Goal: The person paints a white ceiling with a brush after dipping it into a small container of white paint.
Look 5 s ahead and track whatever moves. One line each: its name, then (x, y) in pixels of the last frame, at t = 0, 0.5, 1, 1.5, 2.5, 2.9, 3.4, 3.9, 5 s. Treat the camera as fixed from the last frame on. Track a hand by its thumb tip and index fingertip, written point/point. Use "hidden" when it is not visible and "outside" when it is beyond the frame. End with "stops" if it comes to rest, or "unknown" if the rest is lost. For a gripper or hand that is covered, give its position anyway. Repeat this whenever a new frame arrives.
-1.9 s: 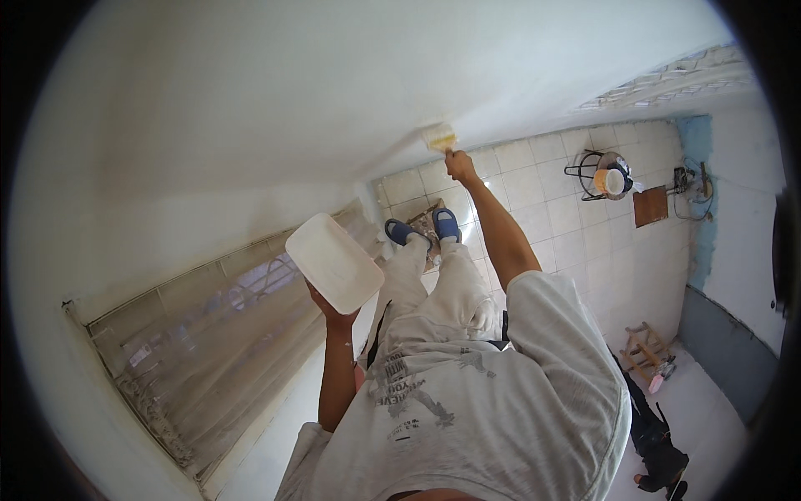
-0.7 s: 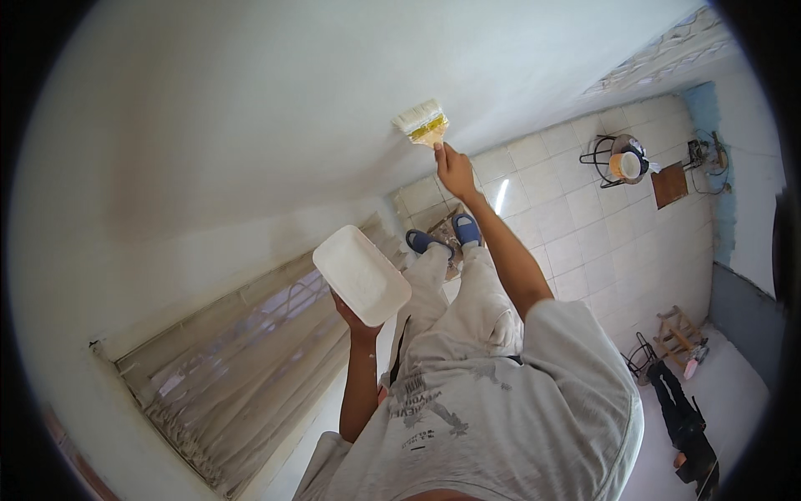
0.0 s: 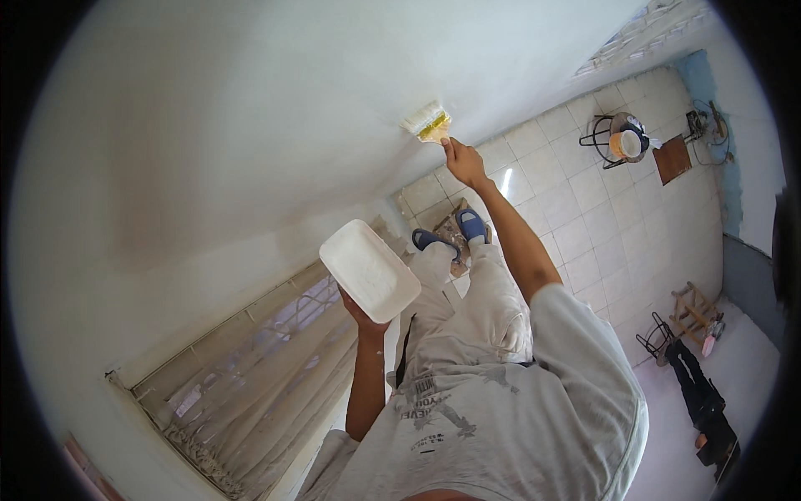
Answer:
wide paint brush with yellow band: (432, 127) (433, 131) (429, 127) (443, 127) (445, 117) (438, 122) (451, 118) (446, 113) (451, 147)
pink rectangular paint container: (369, 271) (367, 266) (362, 265) (371, 261) (370, 273) (360, 280) (369, 267) (369, 268) (352, 276)
left hand: (340, 281)/(354, 254) (336, 275)/(351, 250) (334, 276)/(349, 250) (340, 267)/(359, 243) (341, 281)/(359, 256) (338, 288)/(355, 262) (341, 277)/(359, 254) (346, 275)/(365, 253) (324, 287)/(340, 260)
right hand: (447, 142)/(449, 150) (444, 148)/(445, 157) (447, 143)/(451, 157) (455, 141)/(460, 153) (460, 135)/(460, 140) (452, 133)/(456, 148) (457, 131)/(458, 143) (457, 136)/(459, 150) (457, 153)/(460, 168)

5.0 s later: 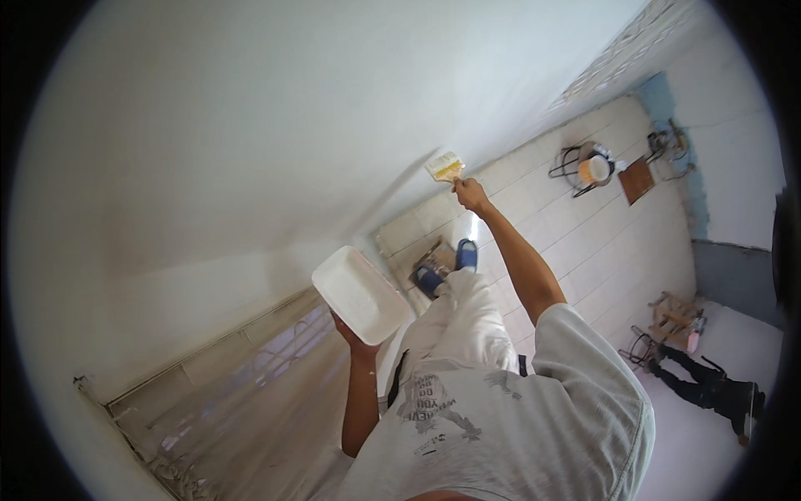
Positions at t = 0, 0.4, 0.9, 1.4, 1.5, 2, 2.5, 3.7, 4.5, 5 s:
wide paint brush with yellow band: (447, 170) outside (463, 142) outside (443, 28) (438, 162) (407, 266) (376, 276) (396, 275) (454, 196)
pink rectangular paint container: (360, 294) (365, 265) (347, 248) (367, 221) (369, 223) (366, 245) (394, 250) (376, 261) (380, 250) (375, 224)
left hand: (331, 306)/(346, 279) (332, 275)/(346, 241) (305, 266)/(322, 233) (322, 235)/(346, 201) (324, 238)/(346, 204) (313, 253)/(344, 210) (343, 248)/(379, 219) (325, 259)/(361, 225) (331, 248)/(368, 215) (331, 227)/(364, 194)
right hand: (453, 175)/(454, 190) (509, 19)/(493, 54) (464, 144)/(463, 158) outside/(489, 31) (464, 68)/(462, 88) (478, 188)/(479, 187) (441, 259)/(448, 244) (419, 269)/(417, 257) (438, 263)/(440, 253) (488, 224)/(474, 236)

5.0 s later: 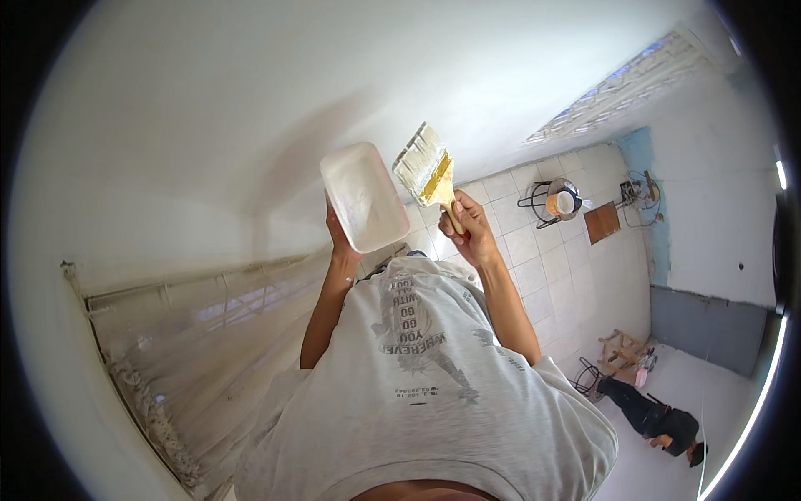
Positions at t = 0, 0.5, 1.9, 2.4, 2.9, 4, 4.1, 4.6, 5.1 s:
wide paint brush with yellow band: (433, 177) (467, 97) (441, 127) (450, 27) (412, 189) (388, 227) (380, 233) (388, 210) (376, 212)
pink rectangular paint container: (364, 197) (355, 202) (354, 208) (362, 201) (370, 209) (382, 220) (381, 218) (383, 228) (373, 223)
left hand: (329, 192)/(360, 172) (325, 201)/(354, 183) (320, 206)/(345, 185) (320, 197)/(353, 173) (335, 196)/(367, 180) (347, 202)/(376, 189) (345, 201)/(374, 189) (344, 207)/(377, 194) (331, 208)/(365, 191)
right hand: (455, 200)/(443, 210) (476, 127)/(468, 139) (447, 136)/(442, 148) (462, 61)/(449, 76) (444, 187)/(449, 190) (420, 227)/(419, 227) (413, 232)/(415, 234) (417, 210)/(419, 209) (409, 215)/(416, 212)

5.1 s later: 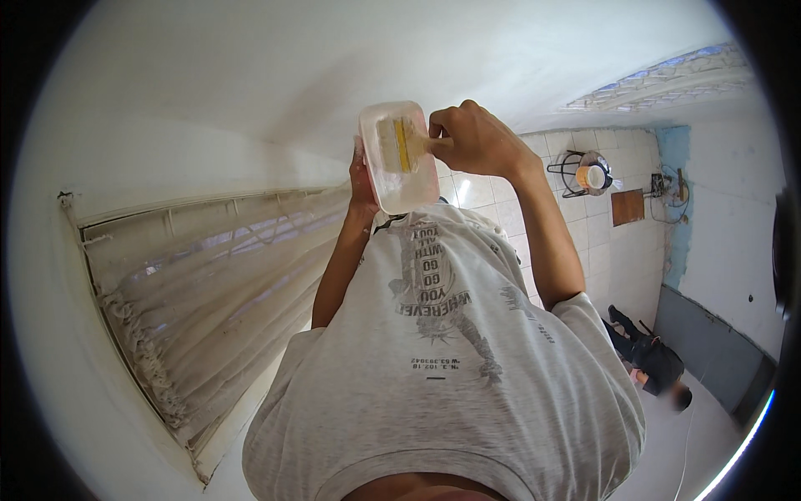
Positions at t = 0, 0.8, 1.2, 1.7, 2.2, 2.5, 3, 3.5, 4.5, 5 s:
wide paint brush with yellow band: (403, 144) (392, 165) (388, 181) (439, 154) (479, 110) (514, 69) outside (500, 70) (493, 69) hidden
pink rectangular paint container: (398, 158) (396, 164) (389, 160) (402, 142) (411, 139) (394, 142) (397, 141) (389, 143) (389, 144) (404, 141)
left hand: (353, 137)/(393, 124) (356, 142)/(393, 131) (356, 143)/(393, 133) (362, 124)/(409, 110) (371, 123)/(408, 114) (360, 132)/(392, 122) (360, 130)/(394, 120) (355, 134)/(389, 123) (350, 136)/(383, 123) (364, 129)/(400, 118)
right hand: (439, 151)/(446, 150) (425, 166)/(429, 165) (423, 175)/(430, 171) (469, 174)/(464, 177) (499, 144)/(494, 139) (528, 103)/(530, 102) (581, 42)/(594, 23) (511, 87)/(516, 76) (505, 84)/(506, 77) outside

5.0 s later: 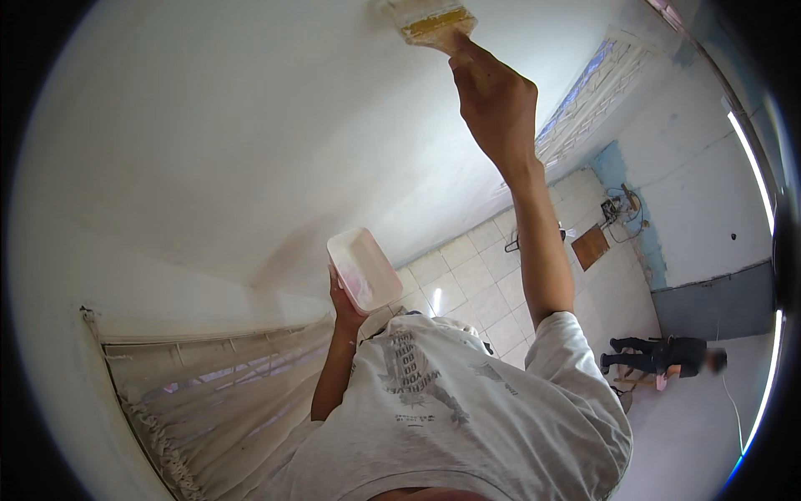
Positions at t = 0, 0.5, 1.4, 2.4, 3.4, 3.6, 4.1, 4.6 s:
wide paint brush with yellow band: (437, 24) (413, 190) (412, 134) (416, 156) (448, 81) (444, 71) (453, 74) (478, 74)
right hand: (457, 68)/(454, 47) (424, 201)/(423, 187) (423, 161)/(425, 142) (431, 173)/(429, 156) (460, 123)/(464, 88) (455, 114)/(461, 81) (459, 121)/(470, 87) (473, 119)/(490, 88)

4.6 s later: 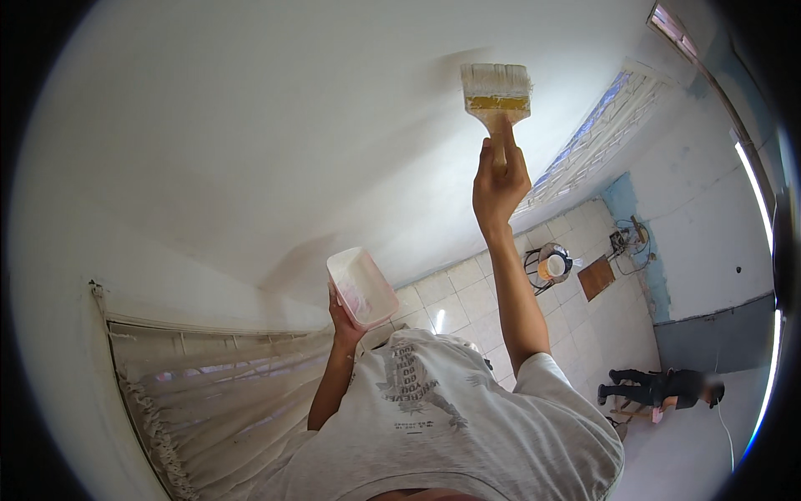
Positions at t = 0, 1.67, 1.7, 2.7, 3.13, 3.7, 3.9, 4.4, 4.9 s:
wide paint brush with yellow band: (497, 101) (448, 90) (455, 89) (404, 230) (410, 235) (406, 250) (409, 242) (418, 246) (447, 181)
pink rectangular paint container: (362, 287) (363, 287) (363, 286) (377, 294) (377, 298) (382, 298) (379, 298) (372, 292) (373, 292)
left hand: (329, 282)/(358, 268) (330, 280)/(359, 266) (330, 280)/(359, 266) (341, 276)/(374, 259) (339, 282)/(371, 262) (345, 282)/(374, 264) (344, 281)/(375, 262) (337, 280)/(367, 260) (339, 278)/(367, 260)
right hand: (489, 144)/(507, 116) (461, 133)/(471, 108) (465, 131)/(477, 105) (436, 241)/(427, 224) (437, 245)/(425, 230) (439, 253)/(429, 236) (440, 251)/(430, 235) (451, 259)/(439, 238) (463, 208)/(464, 185)

